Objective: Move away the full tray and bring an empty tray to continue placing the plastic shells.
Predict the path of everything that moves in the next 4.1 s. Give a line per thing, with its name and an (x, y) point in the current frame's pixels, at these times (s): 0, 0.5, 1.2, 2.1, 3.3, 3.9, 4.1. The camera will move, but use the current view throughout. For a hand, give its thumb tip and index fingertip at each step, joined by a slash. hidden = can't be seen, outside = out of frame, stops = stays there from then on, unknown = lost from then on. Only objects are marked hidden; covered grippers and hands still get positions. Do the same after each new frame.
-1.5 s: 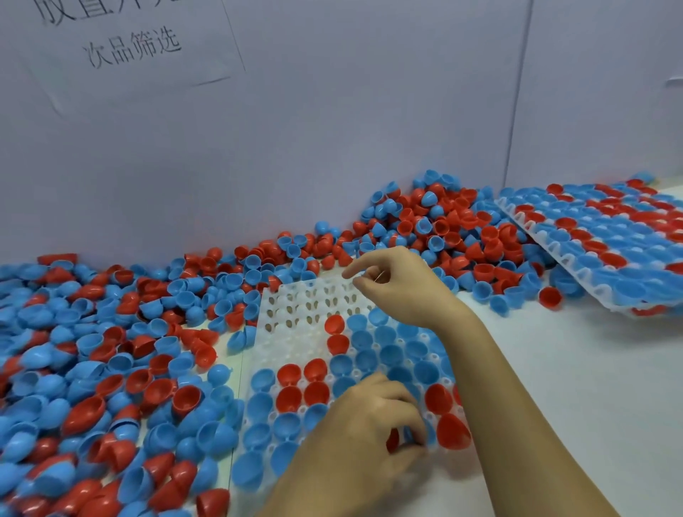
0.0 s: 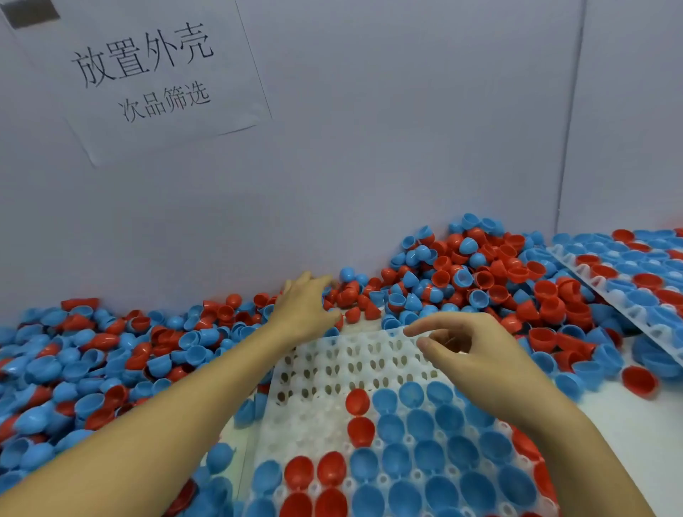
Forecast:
handful of red plastic shells: (350, 302) (341, 294) (331, 285) (294, 408) (233, 398) (231, 389) (220, 386)
red plastic shell: hidden hidden hidden hidden (243, 412) (233, 412) (245, 385)
left hand: (337, 309)/(335, 284) (377, 309)/(371, 281) (322, 273)/(336, 257) (306, 365)/(321, 317) (233, 357)/(237, 348) (215, 352)/(213, 337) (212, 361)/(211, 342)
right hand: (416, 334)/(401, 335) (427, 329)/(412, 328) (421, 330)/(408, 325) (304, 360)/(306, 369) (321, 400)/(309, 389) (205, 408)/(218, 395) (224, 387)/(233, 368)

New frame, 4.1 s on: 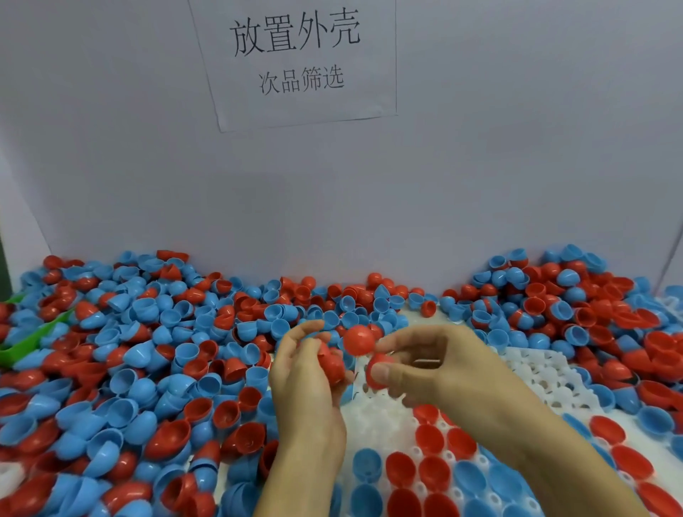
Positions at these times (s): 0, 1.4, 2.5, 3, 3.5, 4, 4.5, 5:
handful of red plastic shells: (332, 365) (348, 364) (357, 366) (325, 356) (381, 353) (389, 357) (388, 391) (364, 431)
red plastic shell: hidden hidden (385, 326) (385, 330) (391, 332) (397, 334) (387, 365) hidden
red plastic shell: (359, 340) (400, 397) (399, 407) stops
red plastic shell: (380, 371) (400, 435) stops
left hand: (320, 338)/(327, 320) (346, 350)/(350, 320) (348, 335)/(356, 317) (327, 340)/(342, 326) (384, 338)/(386, 330) (386, 353)/(388, 343) (336, 330)/(336, 334) (323, 334)/(333, 338)
right hand: (363, 369)/(369, 352) (407, 402)/(410, 417) (409, 329)/(400, 325) (411, 327)/(400, 332) (402, 341)/(386, 351) (385, 352)/(381, 341) (385, 375)/(375, 370) (377, 408)/(369, 407)

